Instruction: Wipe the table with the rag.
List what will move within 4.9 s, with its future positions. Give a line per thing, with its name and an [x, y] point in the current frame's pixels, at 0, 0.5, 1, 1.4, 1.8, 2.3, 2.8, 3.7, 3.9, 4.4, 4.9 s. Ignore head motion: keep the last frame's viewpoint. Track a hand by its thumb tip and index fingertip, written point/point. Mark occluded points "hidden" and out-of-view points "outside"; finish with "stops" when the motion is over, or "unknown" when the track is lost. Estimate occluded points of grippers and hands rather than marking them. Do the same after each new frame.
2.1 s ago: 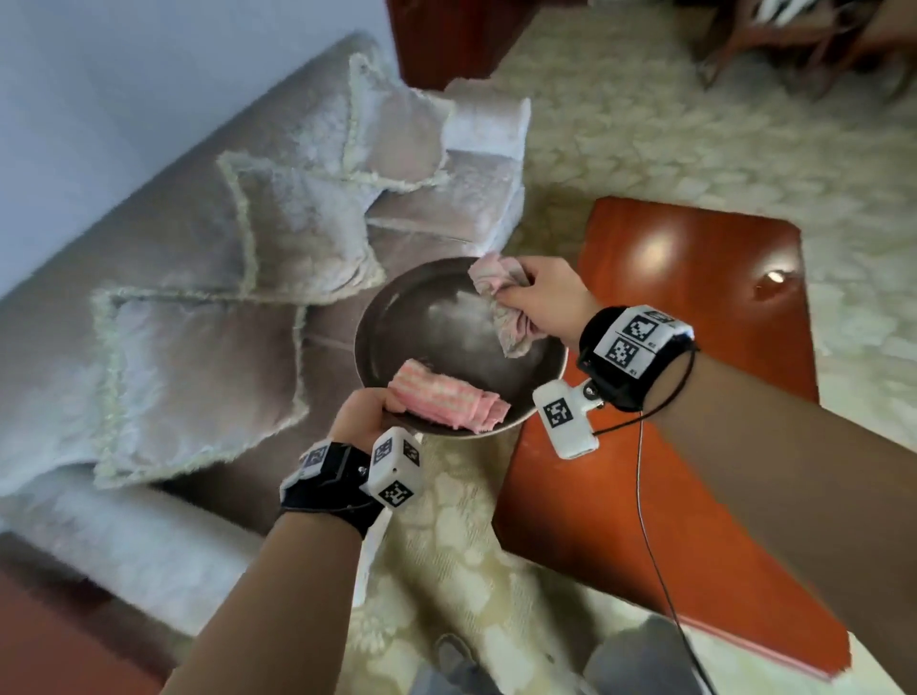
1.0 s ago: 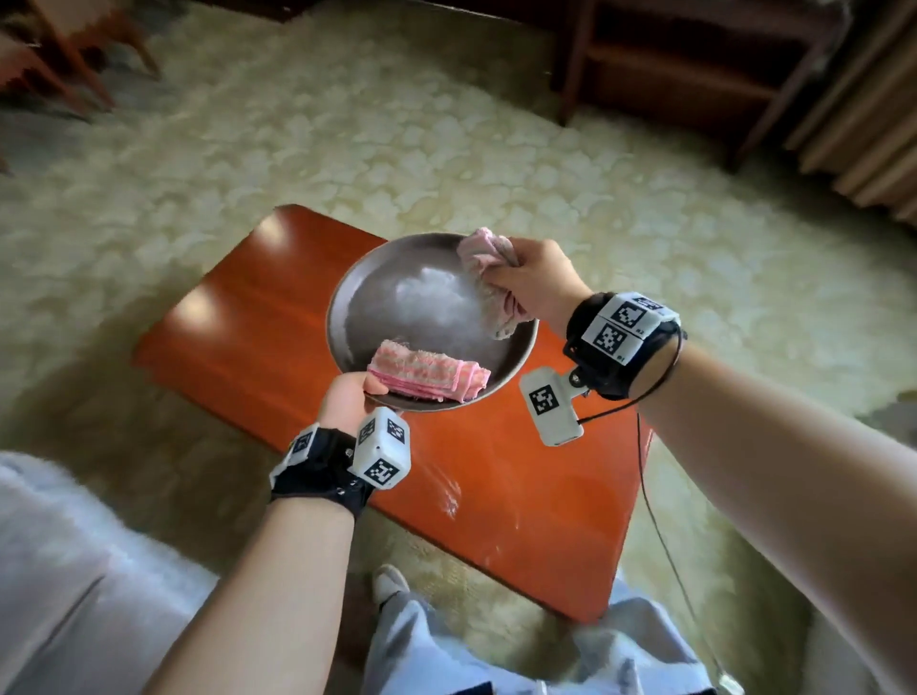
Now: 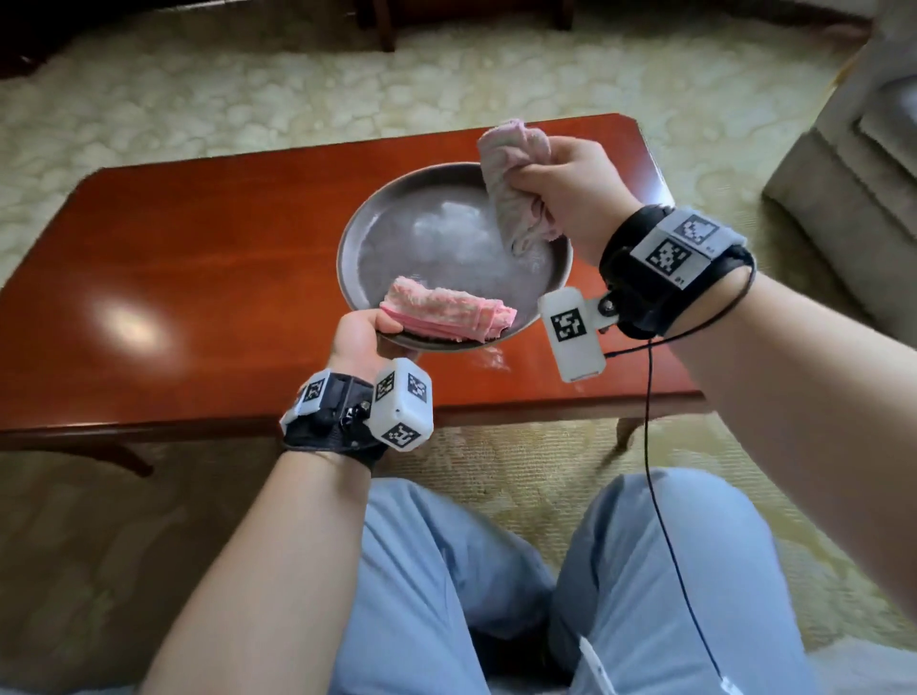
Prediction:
round dark gray tray: [453, 255] [430, 368] [474, 355] [507, 281] [499, 275] [488, 273] [465, 278] [366, 284] [371, 276] [440, 254] [484, 234]
crumpled pale pink rag: [514, 183] [631, 326] [664, 377] [686, 366] [662, 336] [645, 329] [637, 344] [502, 341] [488, 340] [605, 319] [669, 332]
folded pink striped cloth: [447, 311] [427, 413] [475, 397] [509, 320] [503, 307] [493, 310] [479, 312] [392, 315] [399, 306] [460, 282] [505, 267]
left hand: [401, 336]/[411, 315] [373, 468]/[380, 411] [428, 435]/[441, 389] [475, 346]/[484, 315] [473, 330]/[486, 301] [461, 335]/[478, 307] [451, 339]/[466, 313] [362, 340]/[374, 314] [371, 329]/[380, 308] [434, 307]/[445, 280] [480, 294]/[489, 268]
right hand: [512, 183]/[503, 177] [629, 317]/[617, 313] [650, 363]/[660, 370] [676, 365]/[683, 363] [665, 330]/[673, 322] [662, 344]/[668, 326] [641, 341]/[655, 336] [510, 367]/[514, 337] [501, 362]/[496, 340] [606, 309]/[600, 308] [675, 330]/[689, 320]

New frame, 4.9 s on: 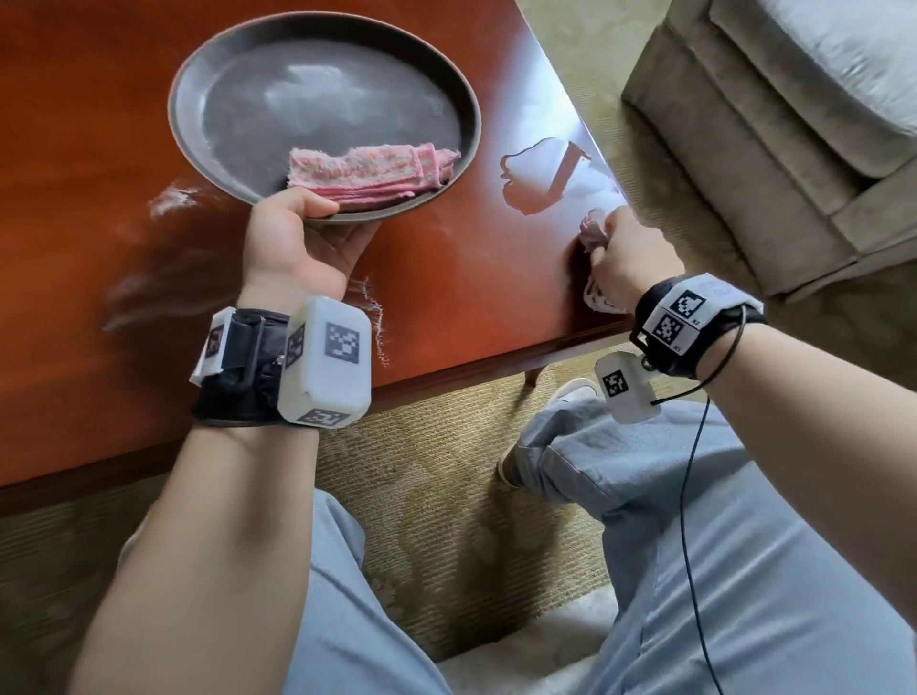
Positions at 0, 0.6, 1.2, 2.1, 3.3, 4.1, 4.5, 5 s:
round dark gray tray: [324, 116] [239, 128] [142, 138] [198, 94] [105, 108] [279, 97] [246, 106] [111, 107]
crumpled pale pink rag: [593, 251] [507, 249] [383, 236] [460, 168] [344, 211] [562, 256] [487, 239] [350, 247]
folded pink striped cloth: [371, 173] [301, 189] [222, 195] [265, 159] [193, 172] [336, 163] [308, 173] [200, 171]
left hand: [337, 222]/[345, 180] [266, 237]/[274, 200] [190, 246]/[190, 209] [234, 204]/[235, 164] [171, 224]/[162, 184] [303, 209]/[311, 172] [274, 215]/[278, 182] [174, 221]/[169, 182]
right hand: [601, 247]/[613, 233] [518, 273]/[512, 243] [408, 258]/[396, 230] [446, 135]/[462, 155] [357, 203]/[333, 212] [566, 254]/[573, 240] [494, 245]/[494, 230] [373, 253]/[359, 241]

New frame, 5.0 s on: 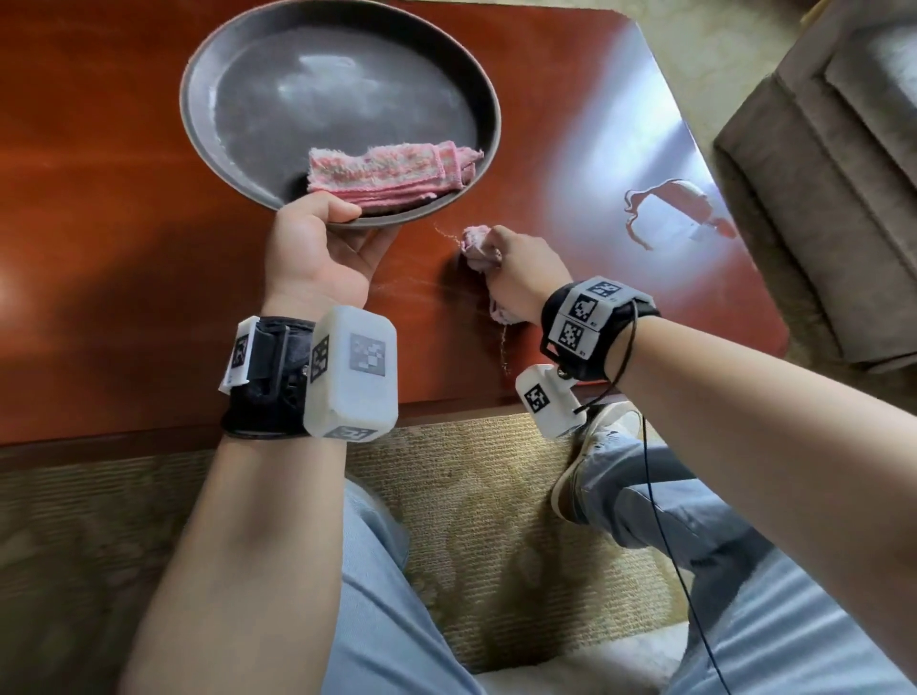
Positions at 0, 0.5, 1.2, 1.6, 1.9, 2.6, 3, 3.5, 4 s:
round dark gray tray: [340, 112] [345, 81] [295, 67] [233, 62] [193, 75] [189, 61] [230, 53] [280, 19] [245, 19]
crumpled pale pink rag: [481, 258] [556, 168] [531, 168] [491, 165] [442, 159] [393, 255] [443, 144] [500, 119] [450, 118]
folded pink striped cloth: [393, 175] [392, 142] [346, 120] [294, 116] [256, 126] [260, 121] [292, 110] [332, 71] [302, 70]
left hand: [360, 216]/[363, 181] [363, 189]/[364, 155] [323, 167]/[324, 136] [271, 165]/[267, 134] [233, 178]/[228, 144] [235, 170]/[229, 138] [266, 155]/[265, 128] [308, 113]/[307, 84] [280, 113]/[276, 83]
right hand: [504, 267]/[490, 254] [559, 159]/[555, 159] [540, 196]/[527, 177] [500, 189]/[489, 167] [459, 174]/[443, 150] [425, 242]/[385, 249] [456, 153]/[430, 146] [508, 131]/[498, 124] [464, 129]/[442, 118]

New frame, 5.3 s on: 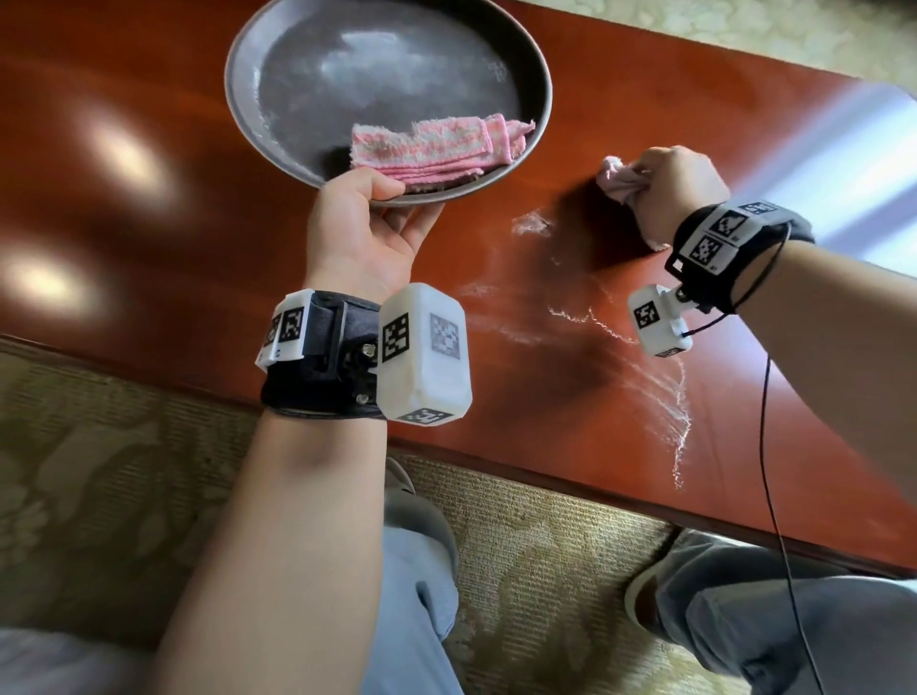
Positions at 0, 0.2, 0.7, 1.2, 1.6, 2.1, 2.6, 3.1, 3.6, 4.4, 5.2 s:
round dark gray tray: [387, 93] [376, 99] [348, 104] [351, 87] [372, 84] [249, 101] [227, 115] [242, 113] [274, 102] [365, 103] [306, 120]
crumpled pale pink rag: [620, 182] [613, 187] [533, 182] [517, 237] [557, 318] [526, 176] [491, 159] [470, 175] [444, 237] [549, 353] [490, 176]
folded pink striped cloth: [437, 150] [428, 157] [404, 157] [412, 149] [431, 148] [321, 154] [299, 164] [312, 161] [345, 154] [426, 173] [366, 172]
left hand: [403, 201]/[403, 165] [394, 206]/[394, 168] [372, 205]/[371, 171] [378, 197]/[380, 162] [396, 200]/[396, 166] [294, 208]/[296, 173] [275, 218]/[272, 181] [285, 214]/[283, 180] [316, 207]/[319, 173] [382, 229]/[387, 188] [332, 224]/[332, 187]
right hand: [647, 198]/[634, 191] [633, 209]/[629, 185] [537, 189]/[540, 187] [542, 243]/[525, 233] [594, 320]/[561, 313] [546, 176]/[523, 163] [514, 167]/[496, 154] [481, 169]/[474, 175] [449, 233]/[444, 237] [562, 342]/[553, 353] [494, 176]/[488, 177]

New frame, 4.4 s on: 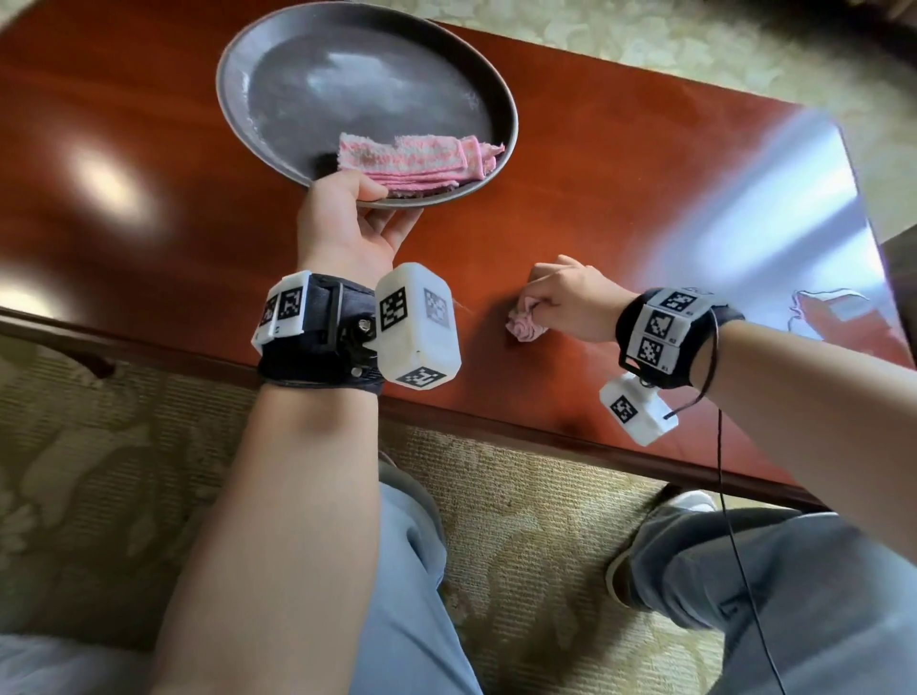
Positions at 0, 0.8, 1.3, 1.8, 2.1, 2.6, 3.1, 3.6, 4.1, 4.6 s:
round dark gray tray: [367, 103] [313, 121] [331, 116] [365, 112] [391, 115] [395, 109] [408, 104] [449, 106] [515, 99] [509, 98]
crumpled pale pink rag: [526, 322] [470, 176] [460, 214] [516, 292] [532, 285] [561, 166] [530, 212] [539, 304] [703, 193] [674, 200]
folded pink striped cloth: [417, 162] [364, 166] [381, 163] [412, 167] [436, 170] [435, 157] [448, 157] [483, 162] [538, 149] [533, 149]
left hand: [381, 208]/[384, 176] [335, 209]/[334, 180] [349, 203]/[342, 176] [379, 211]/[377, 181] [401, 212]/[400, 182] [405, 194]/[405, 168] [415, 193]/[417, 164] [450, 199]/[455, 168] [505, 182]/[510, 156] [502, 179]/[501, 152]
right hand: [536, 310]/[529, 325] [473, 175]/[468, 178] [467, 211]/[463, 221] [529, 292]/[518, 293] [551, 280]/[539, 278] [573, 163]/[565, 166] [555, 218]/[531, 212] [572, 302]/[534, 298] [709, 183]/[693, 196] [681, 206]/[671, 203]

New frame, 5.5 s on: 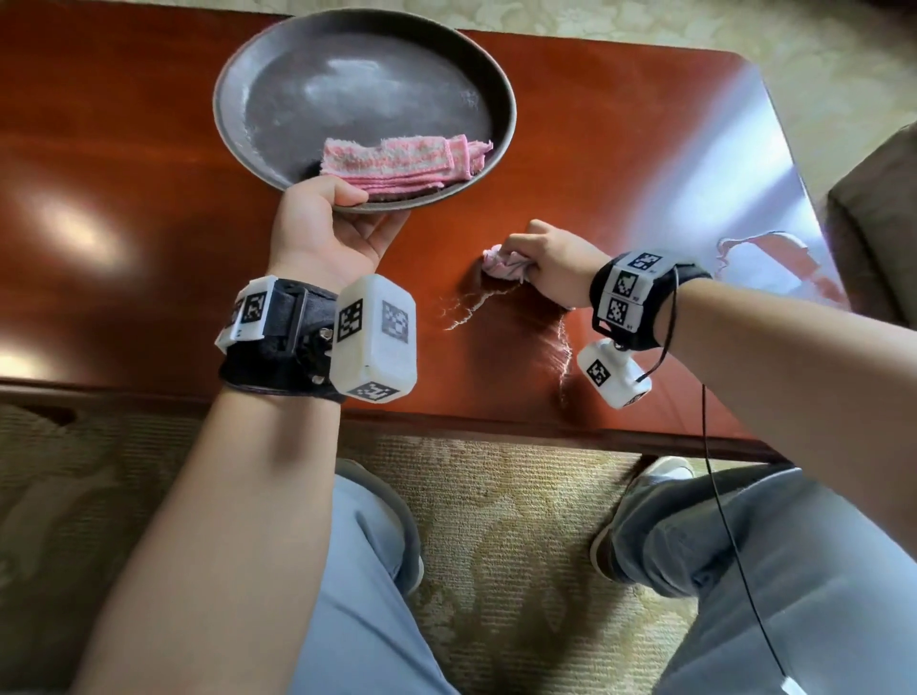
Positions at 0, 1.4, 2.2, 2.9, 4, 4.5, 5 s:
round dark gray tray: [364, 110] [30, 253] [71, 238] [224, 220] [138, 228] [306, 201] [390, 198]
crumpled pale pink rag: [504, 262] [264, 279] [292, 313] [482, 333] [316, 333] [467, 341] [538, 345]
folded pink striped cloth: [403, 165] [122, 284] [161, 274] [288, 266] [212, 264] [359, 246] [430, 246]
left hand: [366, 208]/[375, 175] [93, 340]/[98, 300] [135, 326]/[135, 291] [256, 315]/[261, 279] [186, 314]/[189, 279] [319, 292]/[333, 254] [386, 287]/[399, 249]
right hand: [534, 266]/[504, 260] [277, 264]/[246, 262] [305, 321]/[288, 310] [511, 332]/[488, 331] [337, 332]/[305, 332] [495, 340]/[453, 339] [567, 340]/[527, 337]

